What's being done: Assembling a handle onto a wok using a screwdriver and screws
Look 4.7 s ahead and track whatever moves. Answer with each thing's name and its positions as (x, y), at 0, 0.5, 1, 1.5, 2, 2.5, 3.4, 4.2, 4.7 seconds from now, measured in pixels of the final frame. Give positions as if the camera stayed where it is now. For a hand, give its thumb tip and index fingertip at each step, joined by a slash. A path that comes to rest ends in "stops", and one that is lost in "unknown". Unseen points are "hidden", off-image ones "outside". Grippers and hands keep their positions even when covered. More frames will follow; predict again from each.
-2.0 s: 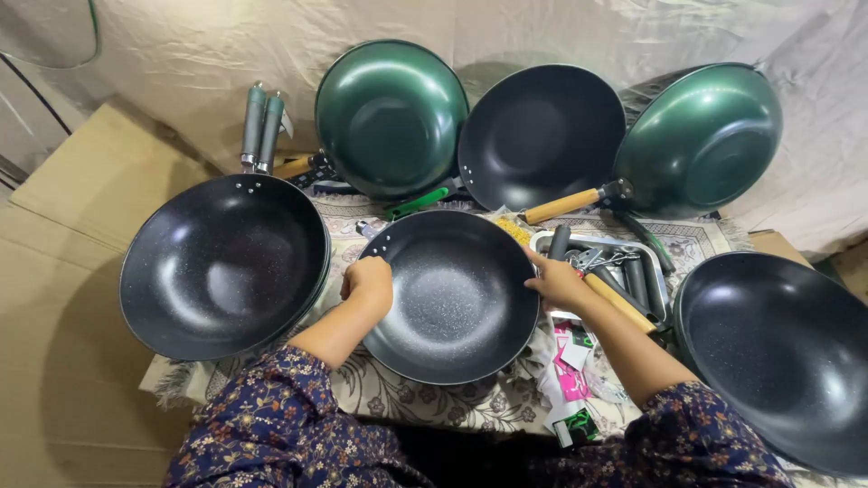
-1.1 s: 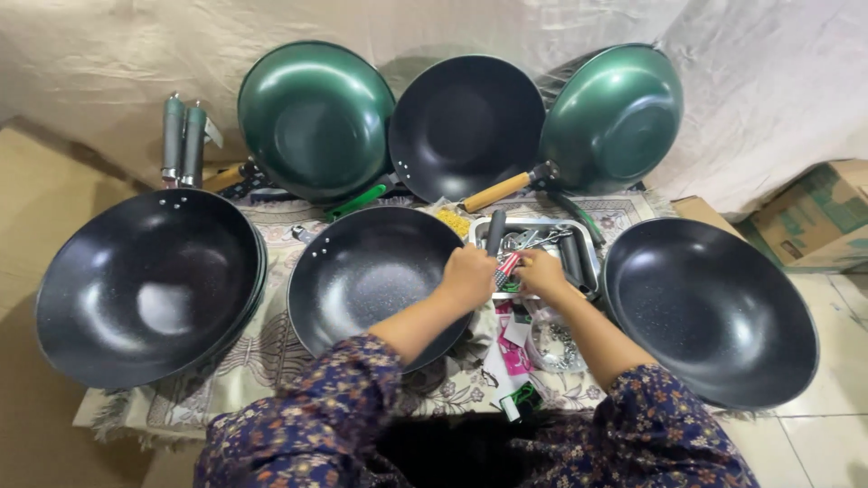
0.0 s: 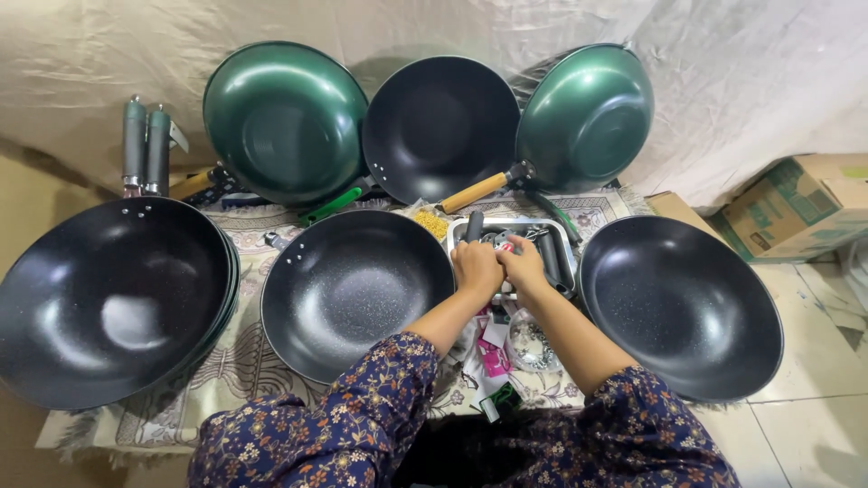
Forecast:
red flag-patterned screwdriver: (505, 249) (464, 241) (360, 256) (342, 261) (331, 263) (330, 267) (331, 267) (322, 264) (322, 262)
left hand: (496, 256)/(491, 260) (464, 282)/(455, 264) (282, 254)/(273, 236) (280, 256)/(282, 248) (272, 258)/(279, 253) stops
right hand: (493, 252)/(507, 238) (461, 258)/(486, 235) (370, 252)/(381, 238) (358, 254)/(365, 248) (347, 263)/(356, 254) (342, 283)/(347, 259) (352, 281)/(362, 261) (339, 277)/(354, 252) (345, 271)/(349, 251)

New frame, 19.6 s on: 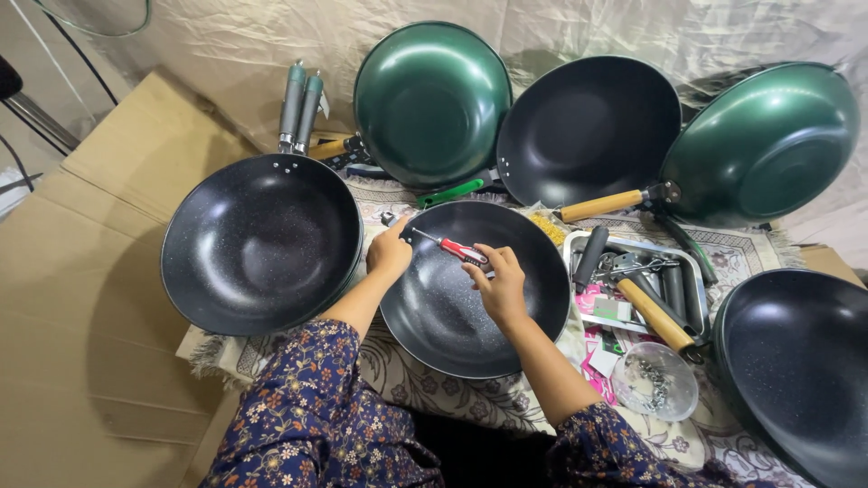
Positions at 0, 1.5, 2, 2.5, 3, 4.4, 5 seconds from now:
black speckled wok without handle: (473, 290) (474, 287) (474, 287) (474, 287) (474, 290) (466, 314) (453, 298)
red flag-patterned screwdriver: (453, 247) (621, 262) (622, 280) (622, 280) (609, 282) stops
left hand: (400, 240)/(409, 220) (615, 273)/(610, 284) (618, 296)/(609, 291) (613, 282)/(610, 279) (423, 241)/(418, 239) (503, 230)/(503, 221) (552, 254)/(548, 250)
right hand: (465, 265)/(477, 246) (619, 286)/(632, 288) (607, 302)/(617, 304) (608, 293)/(615, 297) (546, 259)/(551, 236) (568, 295)/(570, 296) (548, 316)/(553, 319)

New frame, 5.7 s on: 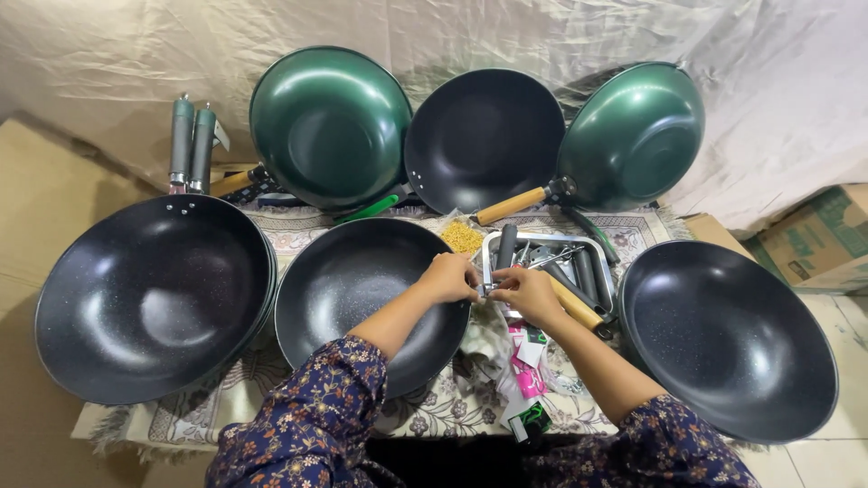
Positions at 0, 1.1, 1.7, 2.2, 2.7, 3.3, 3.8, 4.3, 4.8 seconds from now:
dark gray wok handle grip: (506, 248) (506, 249) (513, 241) (539, 231) (540, 254) (529, 278) (529, 281) (516, 270) (531, 267)
left hand: (480, 298)/(479, 285) (507, 264)/(511, 243) (516, 251)/(505, 236) (523, 251)/(525, 223) (514, 287)/(512, 265) (517, 293)/(516, 282) (523, 290)/(521, 276) (503, 289)/(503, 259) (501, 283)/(499, 262)
right hand: (491, 298)/(490, 277) (514, 257)/(518, 249) (508, 252)/(528, 235) (529, 229)/(542, 222) (542, 239)/(576, 221) (545, 248)/(542, 246) (541, 251)/(539, 254) (524, 289)/(528, 247) (533, 279)/(539, 250)

